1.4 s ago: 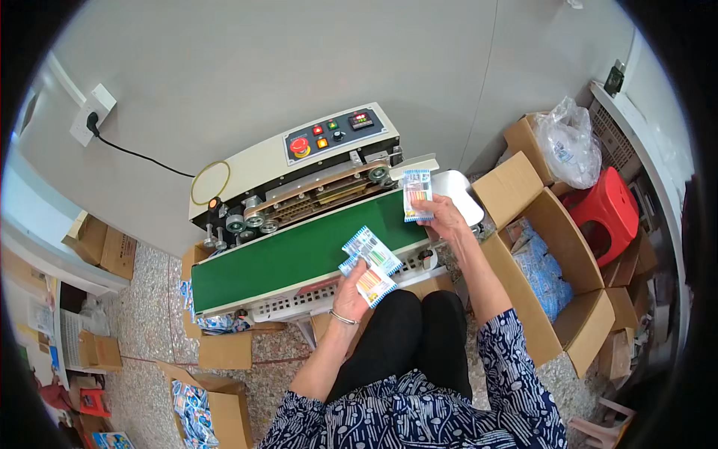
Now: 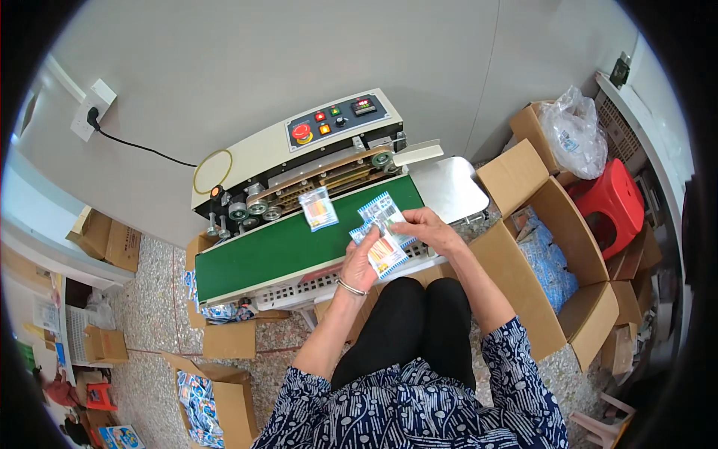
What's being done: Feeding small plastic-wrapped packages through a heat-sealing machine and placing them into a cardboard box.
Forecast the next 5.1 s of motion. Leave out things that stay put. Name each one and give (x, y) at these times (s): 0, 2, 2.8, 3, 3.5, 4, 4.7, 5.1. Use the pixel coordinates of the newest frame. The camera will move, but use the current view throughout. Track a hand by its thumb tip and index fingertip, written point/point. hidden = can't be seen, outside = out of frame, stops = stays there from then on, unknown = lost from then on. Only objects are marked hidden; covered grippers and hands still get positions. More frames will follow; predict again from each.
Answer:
blue-edged packet with green contents: (387, 219) (242, 239) (242, 239) (242, 239) (242, 239) hidden hidden hidden
blue-edged packet with orange contents: (380, 250) (395, 232) (407, 169) (390, 178) (338, 217) (338, 217) hidden hidden
left hand: (376, 229)/(380, 220) (381, 210)/(392, 201) (437, 302)/(435, 284) (436, 306)/(434, 288) (459, 314)/(462, 303) (535, 262)/(536, 258) (539, 245)/(561, 233) (544, 247)/(560, 234)
right hand: (392, 226)/(390, 232) (396, 235)/(393, 239) (405, 174)/(408, 178) (387, 182)/(391, 186) (454, 241)/(458, 237) (549, 296)/(559, 299) (558, 283)/(565, 283) (559, 283)/(566, 282)

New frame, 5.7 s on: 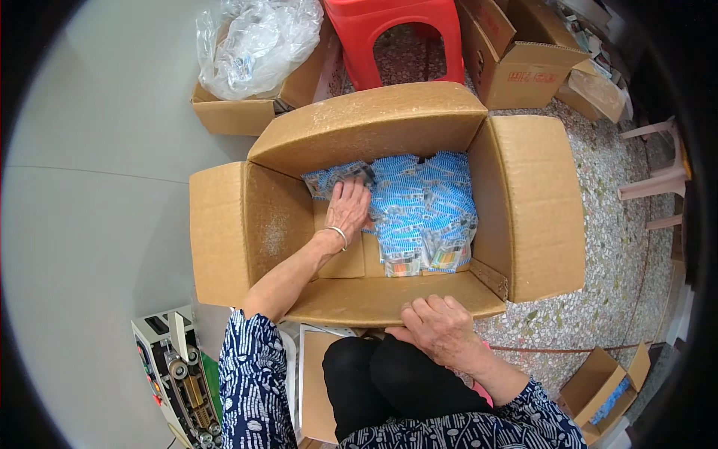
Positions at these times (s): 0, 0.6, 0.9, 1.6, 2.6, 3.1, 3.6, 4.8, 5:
stack of blue-edged packets: (359, 209) (361, 211) (333, 212) outside outside outside outside (363, 434) (370, 422)
left hand: (368, 217)/(367, 187) (370, 227)/(364, 191) (332, 231)/(317, 193) outside outside outside outside outside outside
right hand: (397, 331)/(413, 313) (395, 335)/(414, 321) (390, 355)/(415, 342) outside outside outside outside outside outside

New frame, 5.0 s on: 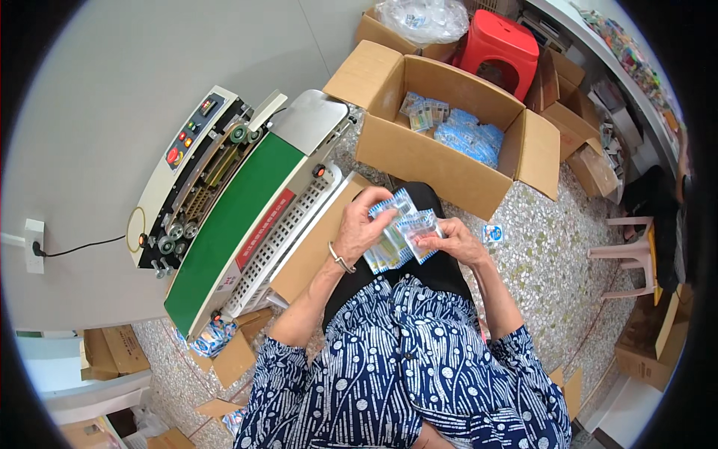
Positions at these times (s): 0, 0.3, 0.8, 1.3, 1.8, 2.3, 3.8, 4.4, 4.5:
blue-edged packet with red contents: (421, 235) (391, 215) (289, 139) (246, 119) (240, 123) (233, 142) (127, 275) stops
blue-edged packet with green contents: (393, 210) (358, 187) (273, 193) (257, 204) (253, 198) (255, 199) (233, 139) (180, 194) (180, 194)
blue-edged packet with multicolored contents: hidden hidden hidden hidden hidden hidden (248, 193) (230, 136) (232, 130)
left hand: (395, 211)/(391, 195) (370, 203)/(369, 188) (279, 198)/(272, 184) (260, 212)/(254, 200) (259, 204)/(255, 195) (260, 206)/(257, 196) (252, 193)/(252, 187) (227, 166)/(234, 160) (229, 169)/(236, 163)
right hand: (423, 245)/(415, 239) (397, 225)/(386, 215) (299, 145)/(302, 150) (252, 126)/(257, 126) (245, 131)/(250, 129) (228, 148)/(236, 149) (230, 137)/(242, 143) (240, 139)/(246, 144) (242, 134)/(248, 139)

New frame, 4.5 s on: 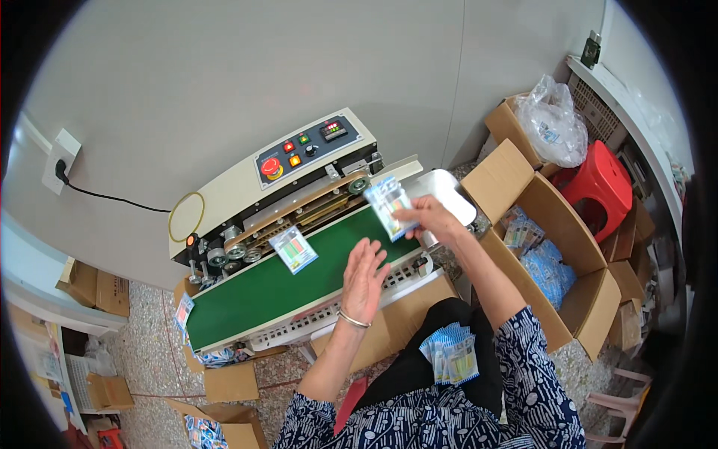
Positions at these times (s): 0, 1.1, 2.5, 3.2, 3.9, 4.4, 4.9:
blue-edged packet with multicolored contents: (392, 208) (346, 256) (346, 256) hidden hidden hidden hidden
blue-edged packet with yellow contents: hidden hidden (502, 297) (448, 220) (384, 198) (342, 218) (342, 218)
blue-edged packet with yellow contents: hidden hidden hidden (410, 258) (390, 290) (384, 250) (393, 236)
blue-edged packet with yellow-orange contents: hidden hidden hidden (390, 247) (369, 279) (363, 240) (361, 234)
left hand: (369, 250)/(373, 242) (461, 343)/(455, 323) (480, 299)/(478, 284) (405, 270)/(399, 255) (383, 299)/(378, 282) (380, 260)/(375, 245) (375, 248)/(371, 236)
right hand: (395, 213)/(395, 220) (487, 270)/(487, 273) (491, 302)/(482, 302) (445, 226)/(438, 227) (380, 202)/(381, 201) (386, 213)/(398, 218) (399, 229)/(398, 238)

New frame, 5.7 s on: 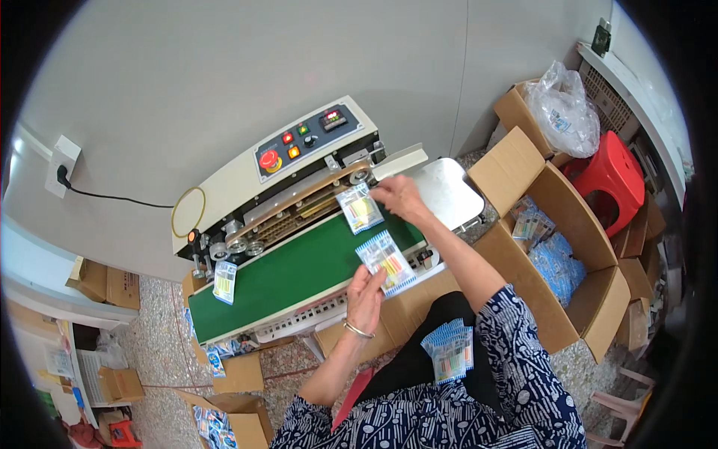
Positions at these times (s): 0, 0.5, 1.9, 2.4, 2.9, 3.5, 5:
stack of blue-edged packets: (450, 350) (450, 350) (459, 349) (462, 337) (454, 301) (428, 292) (386, 282)
blue-edged packet with yellow contents: (359, 208) (294, 235) (294, 235) hidden hidden hidden hidden
blue-edged packet with yellow-orange contents: (385, 264) (386, 225) (326, 253) (326, 253) (326, 253) hidden hidden
blue-edged packet with multicolored contents: hidden hidden hidden hidden hidden (477, 314) (369, 204)
left hand: (382, 268)/(383, 256) (376, 238)/(378, 233) (467, 351)/(463, 330) (479, 345)/(475, 328) (482, 342)/(482, 317) (465, 332)/(461, 302) (395, 294)/(389, 274)
right hand: (378, 190)/(383, 193) (393, 224)/(390, 230) (524, 316)/(518, 314) (490, 369)/(499, 333) (488, 343)/(489, 323) (487, 320)/(475, 313) (377, 194)/(385, 202)

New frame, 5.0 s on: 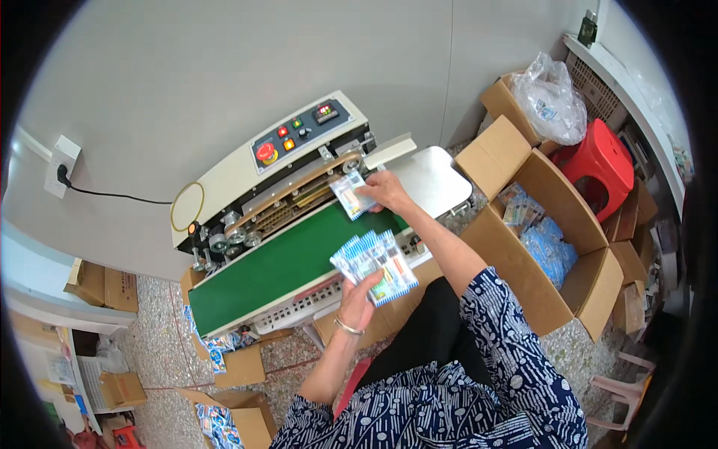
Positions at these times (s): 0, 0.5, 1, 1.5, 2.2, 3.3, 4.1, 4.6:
stack of blue-edged packets: (375, 267) (354, 238) (346, 241) (351, 258) (350, 226) (353, 250) (351, 228) (345, 227)
blue-edged packet with multicolored contents: (353, 194) (291, 227) (291, 227) (291, 227) hidden hidden hidden hidden
blue-edged packet with multicolored contents: hidden (381, 225) (385, 197) (364, 180) (282, 229) (282, 229) hidden hidden
blue-edged packet with green contents: hidden hidden hidden hidden hidden (378, 171) (292, 221) (292, 221)
left hand: (380, 272)/(374, 255) (366, 241)/(359, 223) (357, 244)/(348, 227) (359, 262)/(354, 246) (358, 229)/(353, 214) (363, 252)/(357, 239) (355, 229)/(353, 218) (354, 226)/(353, 217)
right hand: (360, 184)/(368, 191) (388, 221)/(385, 227) (392, 198)/(390, 201) (366, 178)/(368, 181) (372, 229)/(377, 220) (379, 173)/(380, 174) (369, 228)/(371, 224) (391, 196)/(391, 200)

